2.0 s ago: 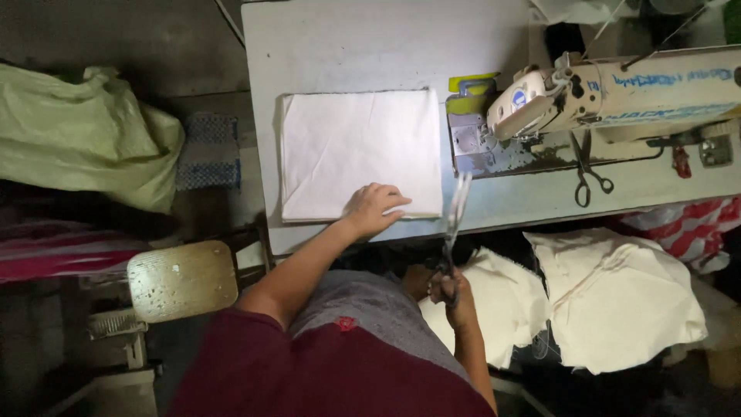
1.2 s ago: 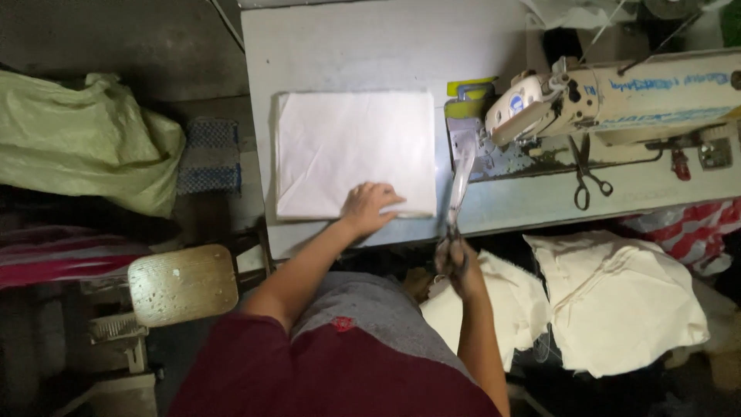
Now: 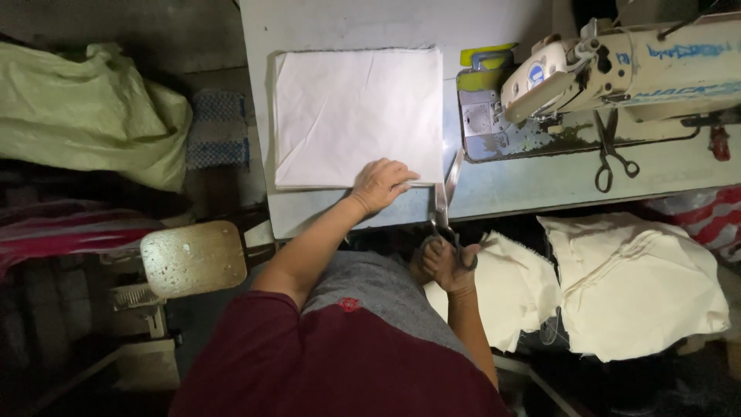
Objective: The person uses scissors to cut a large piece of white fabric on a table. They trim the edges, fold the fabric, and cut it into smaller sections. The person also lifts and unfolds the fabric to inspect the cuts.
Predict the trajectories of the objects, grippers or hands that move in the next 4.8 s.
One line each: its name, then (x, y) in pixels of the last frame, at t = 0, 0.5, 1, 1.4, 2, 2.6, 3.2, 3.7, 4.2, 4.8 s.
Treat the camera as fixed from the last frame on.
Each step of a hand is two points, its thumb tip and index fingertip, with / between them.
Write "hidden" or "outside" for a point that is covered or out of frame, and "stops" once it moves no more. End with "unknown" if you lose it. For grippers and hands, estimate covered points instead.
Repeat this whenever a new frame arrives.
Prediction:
large tailor's scissors: (443, 219) (432, 201) (434, 178) (434, 148) (432, 119) (452, 163) (426, 244) (439, 253) (435, 228) (430, 213)
folded white fabric: (358, 118) (357, 115) (352, 113) (349, 108) (343, 107) (347, 112) (353, 114) (354, 115) (356, 115) (355, 126)
left hand: (410, 185)/(415, 176) (407, 184)/(408, 181) (404, 184)/(405, 180) (401, 185)/(403, 180) (398, 183)/(400, 180) (401, 184)/(403, 175) (405, 175)/(404, 172) (404, 173)/(403, 169) (407, 181)/(412, 178) (397, 186)/(400, 182)
right hand: (479, 242)/(441, 248) (462, 224)/(430, 227) (453, 190)/(429, 205) (453, 163)/(430, 182) (445, 132)/(435, 153) (482, 188)/(441, 194) (438, 299)/(414, 269) (460, 318)/(434, 273) (466, 255)/(428, 247) (461, 237)/(424, 239)

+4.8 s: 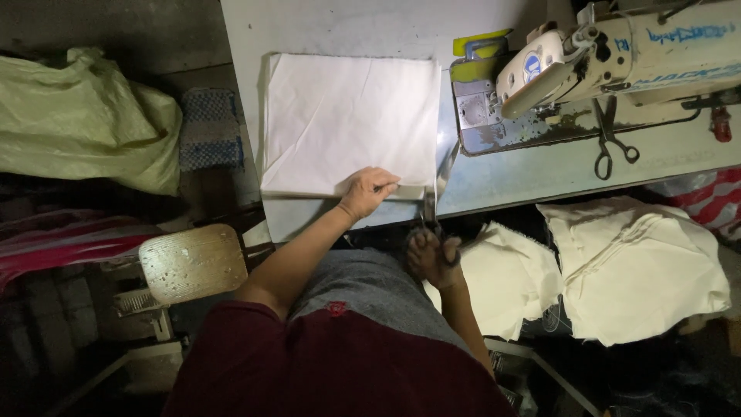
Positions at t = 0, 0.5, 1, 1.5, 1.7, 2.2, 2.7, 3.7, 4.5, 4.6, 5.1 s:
large tailor's scissors: (431, 211) (428, 182) (430, 145) (465, 183) (478, 168) (467, 186) (502, 163) (499, 140) stops
folded white fabric: (351, 126) (350, 133) (348, 133) (345, 132) (345, 132) (347, 133) (339, 133) (348, 147) (340, 149) stops
left hand: (397, 185)/(399, 180) (383, 182)/(382, 178) (354, 177)/(355, 172) (376, 163)/(378, 163) (347, 99)/(353, 95) (331, 86)/(328, 80) (329, 210)/(327, 205) (321, 81)/(320, 75) (316, 84)/(318, 81) (316, 91)/(318, 86) (300, 84)/(298, 94)
right hand: (464, 235)/(426, 238) (452, 202)/(422, 212) (442, 161)/(427, 181) (443, 206)/(459, 212) (461, 200)/(487, 202) (449, 224)/(472, 226) (476, 185)/(502, 186) (425, 101)/(437, 98) (407, 104)/(418, 104) (411, 109)/(423, 105) (414, 115)/(423, 97)

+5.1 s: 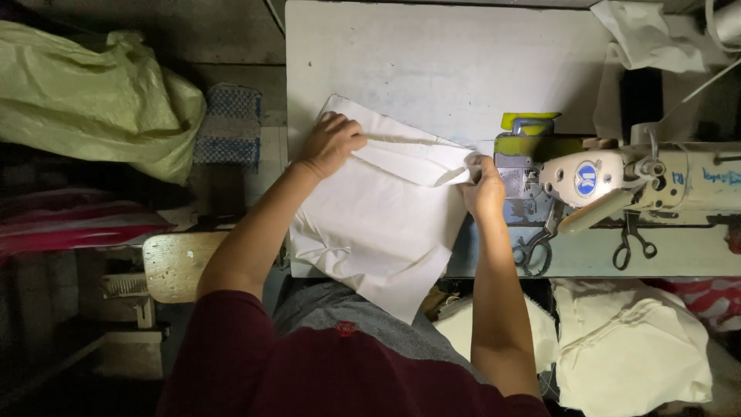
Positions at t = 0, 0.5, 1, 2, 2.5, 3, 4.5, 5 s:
folded white fabric: (382, 207) (377, 208) (378, 250) (380, 211) (387, 196) (391, 197) (386, 212) (351, 280)
left hand: (358, 137)/(353, 146) (331, 145)/(333, 139) (284, 290)/(301, 278) (352, 146)/(359, 132) (466, 154)/(466, 150) (465, 162)/(465, 149) (333, 165)/(327, 147) (252, 290)/(250, 265)
right hand: (459, 181)/(471, 167) (436, 181)/(446, 132) (499, 281)/(487, 266) (471, 198)/(472, 201) (471, 192)/(469, 195) (471, 190)/(470, 193) (513, 208)/(514, 206) (506, 328)/(511, 317)

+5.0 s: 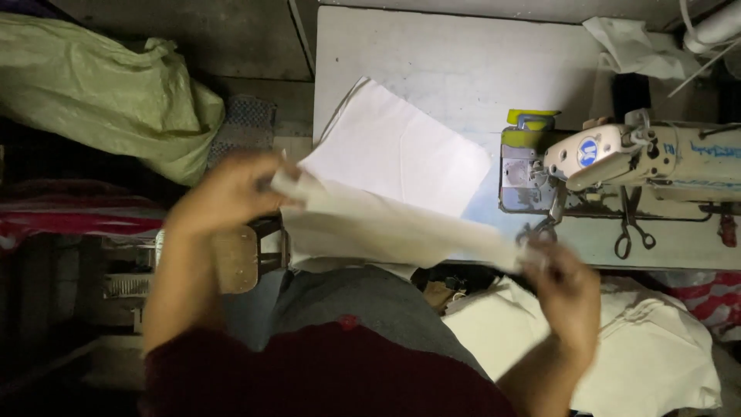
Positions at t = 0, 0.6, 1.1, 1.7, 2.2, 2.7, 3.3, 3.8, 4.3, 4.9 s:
folded white fabric: (391, 199) (377, 241) (399, 180) (406, 178) (408, 175) (413, 176) (418, 178) (403, 180) (399, 177) (396, 189)
left hand: (302, 208)/(305, 181) (260, 277)/(268, 256) (388, 121)/(393, 109) (476, 157)/(477, 148) (477, 155)/(480, 150) (493, 157)/(493, 156) (475, 159)/(478, 151) (383, 121)/(380, 110) (345, 96)/(358, 64) (466, 102)/(489, 100)
right hand: (525, 264)/(529, 253) (529, 320)/(528, 299) (471, 201)/(469, 188) (470, 214)/(462, 197) (467, 197)/(466, 193) (477, 187)/(477, 189) (493, 179)/(498, 181) (508, 189)/(513, 193) (553, 197)/(566, 180) (494, 165)/(513, 134)

